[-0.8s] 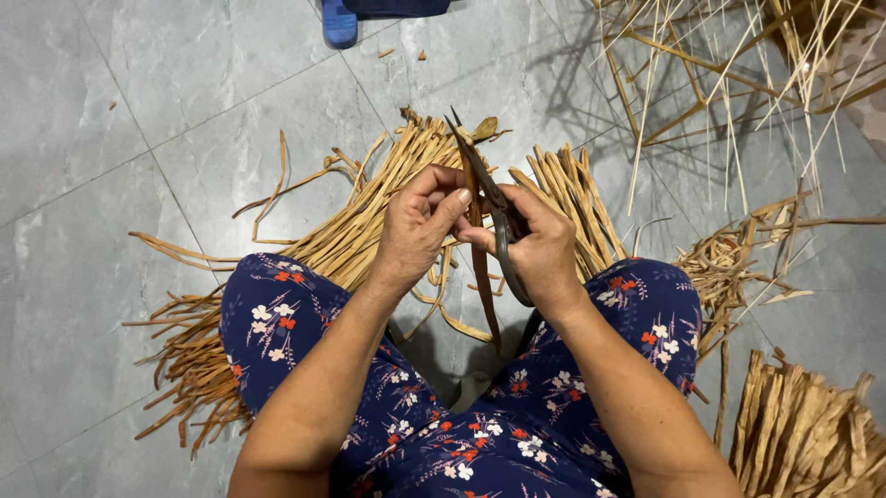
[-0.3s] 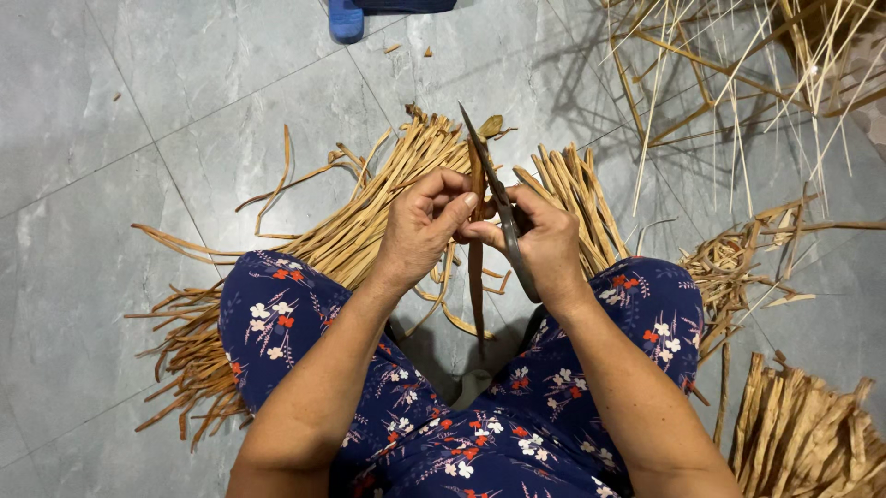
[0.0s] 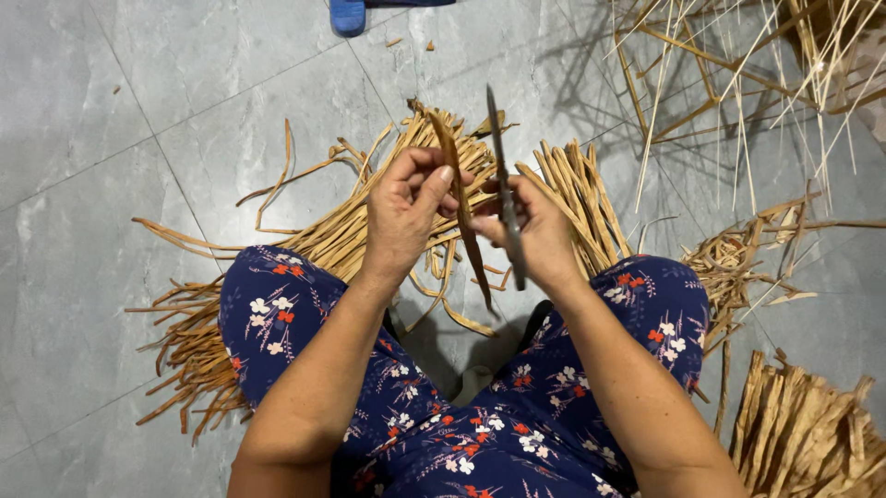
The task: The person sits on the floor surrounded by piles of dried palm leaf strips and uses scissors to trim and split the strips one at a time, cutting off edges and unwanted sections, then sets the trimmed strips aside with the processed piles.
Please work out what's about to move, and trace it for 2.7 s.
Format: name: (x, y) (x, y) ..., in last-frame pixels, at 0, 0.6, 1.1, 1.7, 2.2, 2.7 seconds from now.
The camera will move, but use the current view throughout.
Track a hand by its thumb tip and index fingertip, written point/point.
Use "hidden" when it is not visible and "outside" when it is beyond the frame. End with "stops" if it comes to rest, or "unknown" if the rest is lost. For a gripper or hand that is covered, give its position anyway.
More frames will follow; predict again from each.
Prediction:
black metal scissors: (507, 201) (592, 158) (518, 204) (513, 185) (533, 180) (543, 194)
long tan dried leaf strip: hidden hidden (227, 126) (215, 139) (246, 105) (520, 87)
left hand: (446, 170)/(450, 162) (467, 216)/(480, 208) (223, 108)/(245, 90) (207, 121)/(232, 107) (366, 131)/(396, 139) (513, 220)/(513, 194)
right hand: (472, 221)/(487, 192) (545, 178)/(561, 146) (495, 211)/(494, 194) (494, 190)/(488, 198) (488, 191)/(509, 161) (522, 167)/(549, 137)

